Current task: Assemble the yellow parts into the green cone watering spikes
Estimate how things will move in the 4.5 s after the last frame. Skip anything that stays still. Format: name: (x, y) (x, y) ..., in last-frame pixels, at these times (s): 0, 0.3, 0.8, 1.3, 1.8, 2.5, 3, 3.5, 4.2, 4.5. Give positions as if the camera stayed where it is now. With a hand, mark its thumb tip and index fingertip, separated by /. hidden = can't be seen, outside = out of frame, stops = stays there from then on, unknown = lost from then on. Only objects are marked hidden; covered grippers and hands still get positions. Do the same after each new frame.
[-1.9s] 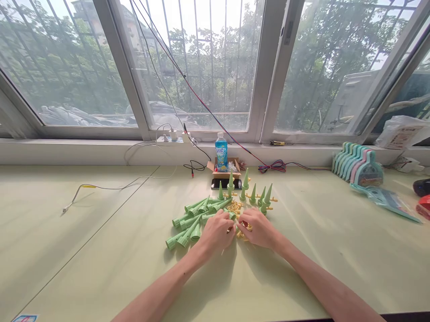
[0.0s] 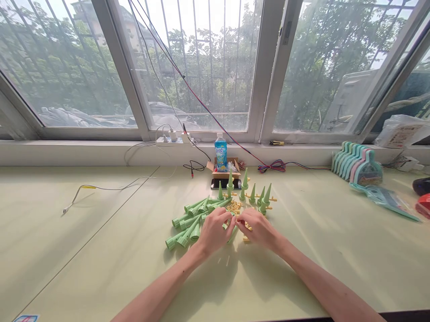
green cone watering spike: (233, 233) (232, 228) (234, 226) (231, 227) (234, 230) (236, 226) (236, 228) (235, 225) (230, 210) (229, 212)
small yellow valve part: (236, 221) (238, 216) (240, 215) (238, 216) (238, 216) (239, 211) stops
left hand: (233, 217)/(232, 227) (236, 218)/(237, 223) (239, 225)/(241, 223) (239, 221)/(242, 223) (236, 220)/(239, 226) (236, 220)/(235, 224) (235, 230)/(232, 236) (235, 226)/(234, 233) (234, 207)/(232, 209) (232, 205)/(231, 209)
right hand: (238, 221)/(241, 229) (241, 215)/(240, 220) (246, 214)/(242, 217) (244, 217)/(241, 220) (242, 218)/(240, 217) (244, 213)/(242, 216) (245, 212)/(243, 215) (245, 213)/(242, 215) stops

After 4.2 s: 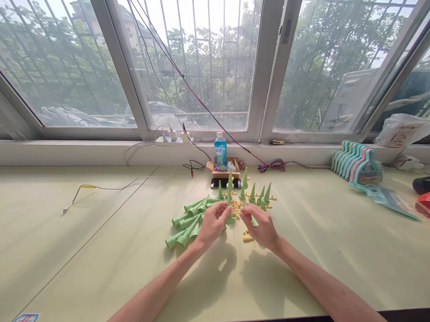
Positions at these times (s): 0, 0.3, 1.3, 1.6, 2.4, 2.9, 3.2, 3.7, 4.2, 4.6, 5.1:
green cone watering spike: (230, 209) (229, 211) (230, 214) (230, 214) (231, 215) (232, 213) (234, 211) (235, 214) (237, 217) (236, 217) (235, 213)
left hand: (234, 207)/(232, 209) (232, 205)/(231, 209) (235, 209)/(227, 215) (235, 211)/(227, 215) (236, 218)/(235, 218) (224, 209)/(234, 216) (228, 207)/(233, 210) (234, 212)/(236, 208) (237, 217)/(235, 205) (236, 218)/(237, 208) (234, 215)/(235, 211)

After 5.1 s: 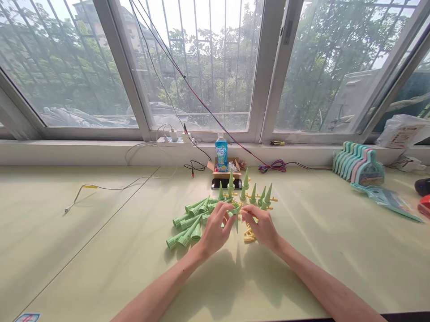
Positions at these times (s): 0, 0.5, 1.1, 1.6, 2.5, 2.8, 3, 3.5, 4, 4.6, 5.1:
left hand: (235, 216)/(236, 211) (234, 215)/(234, 209) (229, 208)/(231, 231) (232, 211)/(227, 230) (238, 220)/(238, 217) (237, 219)/(239, 215) (237, 218)/(239, 215) (235, 216)/(238, 210) (233, 212)/(235, 206) (238, 219)/(237, 209) (232, 215)/(234, 204)

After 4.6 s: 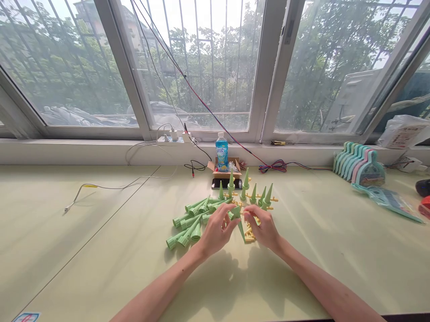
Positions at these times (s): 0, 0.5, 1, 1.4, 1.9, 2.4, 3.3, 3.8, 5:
green cone watering spike: (239, 220) (237, 215) (234, 216) (235, 217) (237, 217) (238, 210) (238, 210) (235, 214) (239, 219)
left hand: (238, 219)/(237, 209) (232, 215)/(235, 204) (228, 210)/(237, 218) (231, 212)/(241, 215) (233, 214)/(240, 210) (238, 220)/(241, 206) (227, 208)/(234, 209) (232, 209)/(237, 213) (234, 213)/(238, 212)

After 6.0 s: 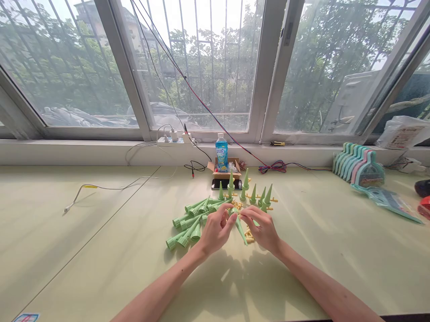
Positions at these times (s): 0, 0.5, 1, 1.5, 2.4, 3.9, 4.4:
green cone watering spike: (239, 223) (238, 223) (236, 218) (235, 216) (234, 217) (234, 210) (235, 215)

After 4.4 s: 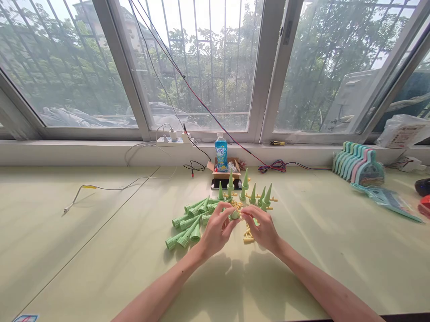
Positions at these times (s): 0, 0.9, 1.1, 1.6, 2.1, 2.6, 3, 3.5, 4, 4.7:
left hand: (237, 219)/(239, 214) (234, 212)/(235, 209) (236, 215)/(236, 209) (240, 224)/(235, 211) (230, 212)/(231, 207) (227, 207)/(233, 224) (239, 219)/(231, 224) (239, 219)/(238, 221) (228, 208)/(235, 215) (231, 204)/(239, 216)

